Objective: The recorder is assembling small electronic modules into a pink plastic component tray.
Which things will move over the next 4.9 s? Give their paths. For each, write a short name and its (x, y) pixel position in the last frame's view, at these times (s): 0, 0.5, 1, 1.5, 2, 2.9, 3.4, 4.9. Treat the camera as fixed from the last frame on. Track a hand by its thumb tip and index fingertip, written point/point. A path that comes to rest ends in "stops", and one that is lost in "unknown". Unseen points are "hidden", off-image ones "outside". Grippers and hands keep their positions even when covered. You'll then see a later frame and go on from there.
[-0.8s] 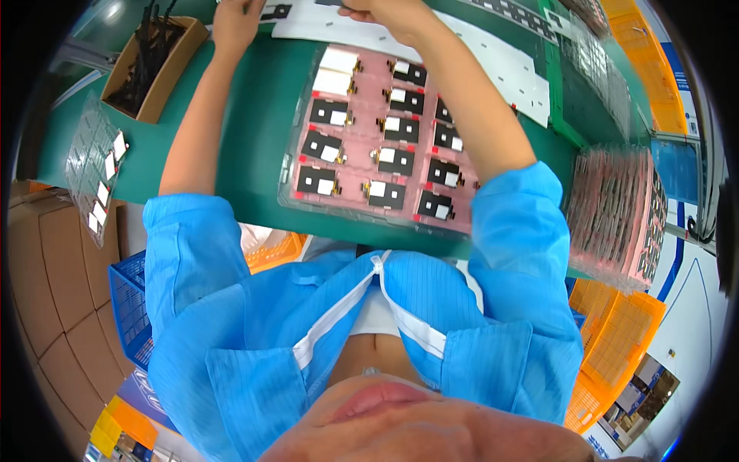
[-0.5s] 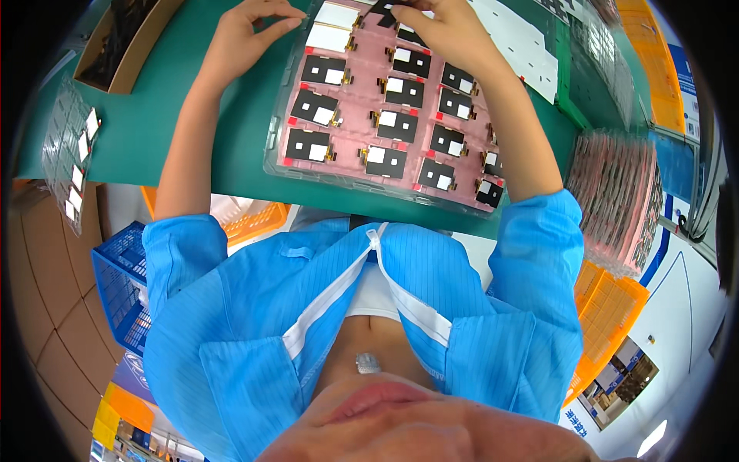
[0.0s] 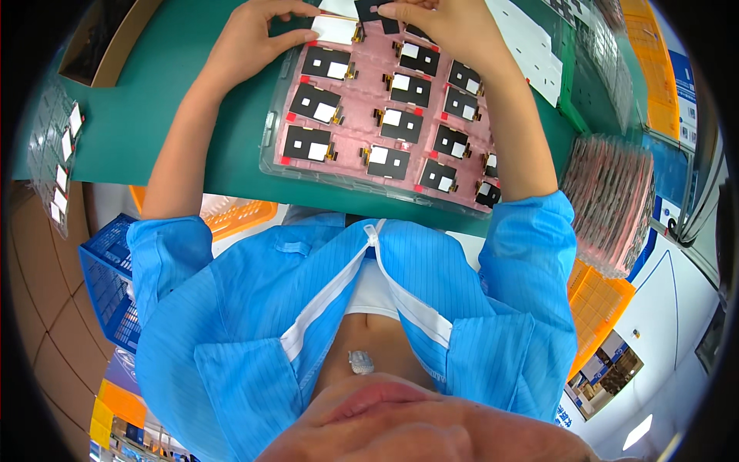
black film patch with square cutouts: (375, 13) (356, 12) (338, 31) stops
right hand: (384, 16)/outside outside (341, 18)/(339, 15) (337, 19)/(334, 17) (336, 20)/(334, 18) (336, 20)/(334, 14) (338, 16)/(337, 13) (338, 22)/(337, 20)

